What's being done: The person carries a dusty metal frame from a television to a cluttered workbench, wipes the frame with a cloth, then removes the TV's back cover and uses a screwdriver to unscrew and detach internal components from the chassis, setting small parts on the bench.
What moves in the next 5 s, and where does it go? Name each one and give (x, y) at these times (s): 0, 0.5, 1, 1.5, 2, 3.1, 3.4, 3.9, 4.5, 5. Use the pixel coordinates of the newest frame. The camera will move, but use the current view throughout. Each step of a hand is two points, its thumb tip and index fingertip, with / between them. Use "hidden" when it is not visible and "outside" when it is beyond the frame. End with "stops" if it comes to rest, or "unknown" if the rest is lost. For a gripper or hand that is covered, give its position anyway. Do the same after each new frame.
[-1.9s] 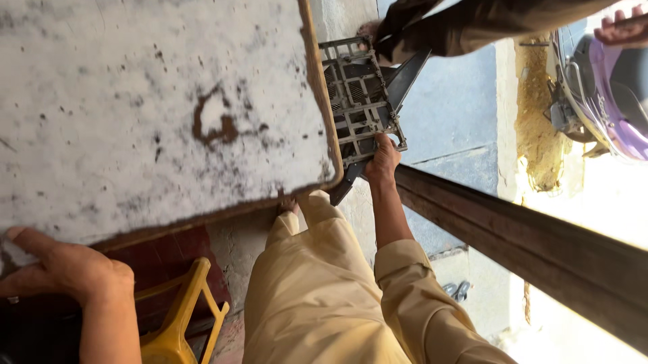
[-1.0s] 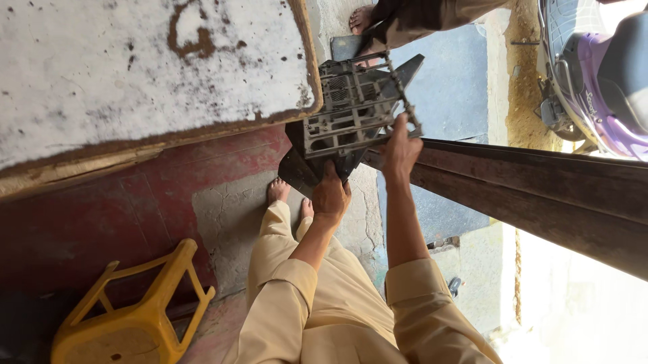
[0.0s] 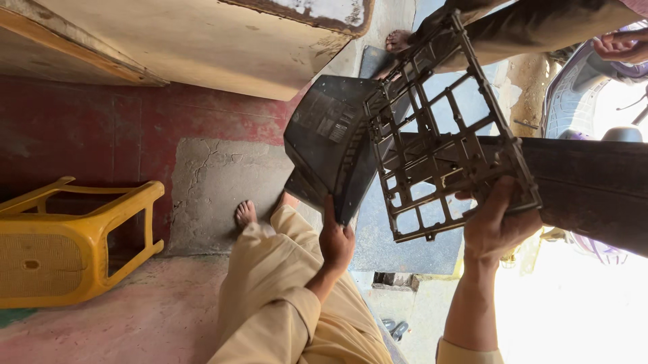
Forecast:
grey metal grid frame: (451, 136) (453, 181) (378, 221) (349, 213) (293, 174) (77, 139) outside outside outside outside
black plastic TV back cover: (334, 142) (293, 160) (235, 193) (81, 212) outside outside stops
left hand: (345, 211)/(324, 185) (298, 235)/(277, 211) (214, 240)/(190, 222) (42, 289)/(16, 282) outside (41, 262)/(75, 229) outside outside outside outside
right hand: (508, 175)/(500, 162) (526, 228)/(516, 212) (400, 209)/(398, 201) (346, 211)/(362, 212) (297, 173)/(310, 168) (234, 129)/(203, 138) (161, 121)/(137, 140) (79, 122)/(111, 126) outside outside

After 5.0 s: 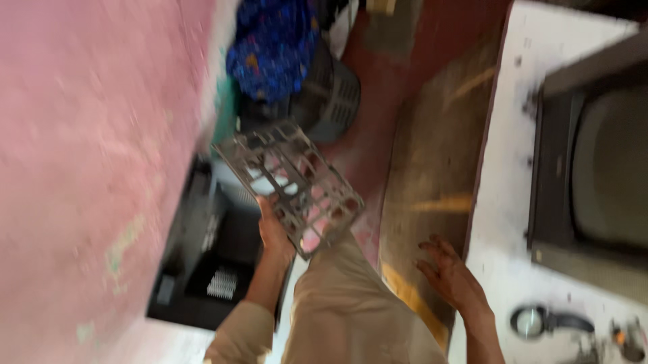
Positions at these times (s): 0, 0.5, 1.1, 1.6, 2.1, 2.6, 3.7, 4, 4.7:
grey metal grid frame: (290, 187) (302, 107) outside outside outside outside outside outside outside
beige cloth rag: hidden (572, 3) (572, 3) (572, 3) (572, 3) (572, 3) (522, 9) (517, 42) (396, 92)
left hand: (257, 195)/(283, 189) (291, 128)/(297, 134) outside outside outside outside outside outside outside
right hand: (421, 265)/(423, 246) (404, 141)/(407, 124) (475, 42)/(480, 30) outside outside/(577, 9) outside outside outside outside

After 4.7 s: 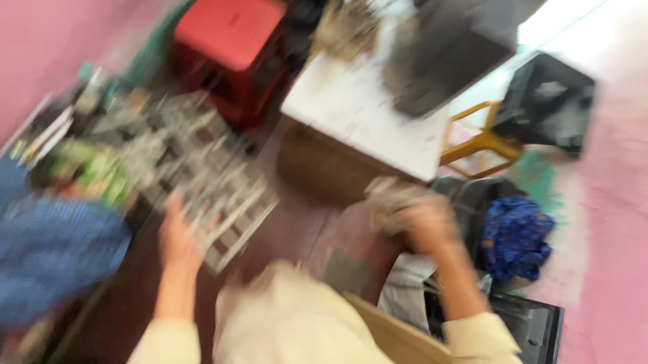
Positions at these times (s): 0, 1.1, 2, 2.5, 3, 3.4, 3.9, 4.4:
grey metal grid frame: (192, 177) (218, 186) (276, 201) (273, 170) (265, 182) (252, 170) (287, 202) (292, 184)
beige cloth rag: (390, 202) hidden (332, 224) (490, 215) (418, 261) (377, 287) (308, 167) (332, 192)
left hand: (172, 197)/(187, 187) (189, 176)/(211, 160) (258, 230)/(276, 215) (238, 184)/(257, 175) (239, 190)/(256, 164) (225, 179)/(246, 156) (250, 204)/(281, 192) (253, 214)/(284, 194)
right hand: (414, 227)/(409, 223) (492, 306)/(510, 287) (344, 239)/(346, 221) (511, 281)/(535, 279) (538, 324)/(551, 310) (374, 286)/(367, 274) (296, 235)/(295, 225) (282, 247)/(283, 230)

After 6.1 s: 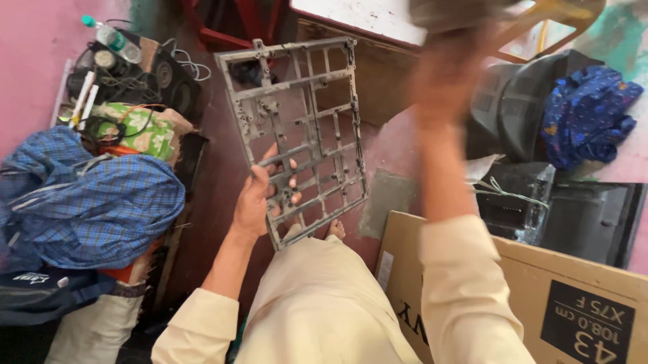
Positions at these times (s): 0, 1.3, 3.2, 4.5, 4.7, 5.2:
grey metal grid frame: (299, 140) (252, 83) (256, 103) (222, 96) (199, 83) (194, 93)
beige cloth rag: (456, 12) hidden hidden hidden (378, 152) (363, 97)
left hand: (251, 168)/(278, 142) (203, 84)/(224, 57) (251, 131)/(248, 96) (217, 156)/(214, 106) (204, 145)/(194, 92) (200, 137)/(183, 86)

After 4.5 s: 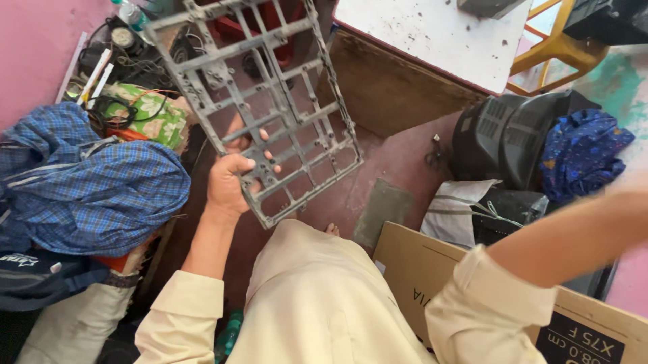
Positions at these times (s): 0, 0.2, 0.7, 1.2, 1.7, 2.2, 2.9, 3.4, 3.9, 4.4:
grey metal grid frame: (258, 106) (238, 91) (234, 102) (189, 137) (63, 283) (64, 240) outside outside outside outside
beige cloth rag: hidden (385, 169) (382, 117) (378, 120) (308, 122) (99, 142) (99, 142) hidden hidden hidden
left hand: (247, 165)/(247, 114) (236, 153)/(230, 99) (236, 146)/(222, 93) (206, 176)/(183, 133) (70, 346)/(44, 308) (103, 284)/(78, 256) outside outside outside outside
right hand: (596, 112)/(615, 100) (419, 193)/(422, 187) (387, 168)/(376, 151) (407, 115)/(401, 95) (266, 143)/(269, 144) (104, 156)/(94, 116) outside outside outside (425, 68)/(411, 68)

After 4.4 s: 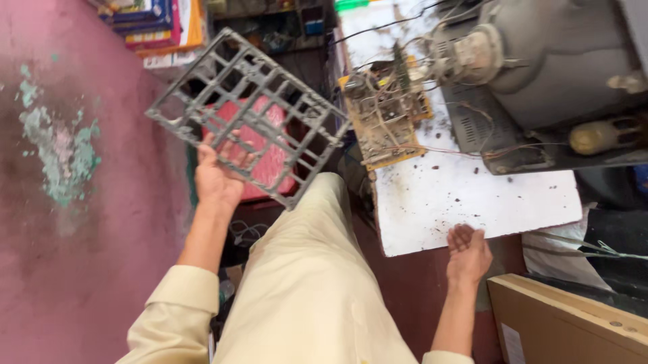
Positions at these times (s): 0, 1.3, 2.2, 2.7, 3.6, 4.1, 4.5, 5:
grey metal grid frame: (249, 116) (257, 28) (294, 94) (288, 81) (300, 159) (309, 169) (336, 150) (398, 135)
dusty yellow circuit board: (385, 116) (385, 116) (395, 118) (403, 124) (412, 127) (406, 118) (404, 121) (400, 124)
left hand: (198, 138)/(211, 124) (197, 7)/(227, 32) (259, 76)/(272, 89) (253, 88)/(276, 72) (260, 162)/(293, 146) (270, 175)/(301, 157) (292, 172)/(310, 157) (362, 154)/(373, 140)
right hand: (483, 228)/(465, 225) (448, 298)/(448, 304) (393, 138)/(407, 133) (393, 126)/(415, 125) (400, 125)/(410, 125) (407, 125)/(412, 119) unknown

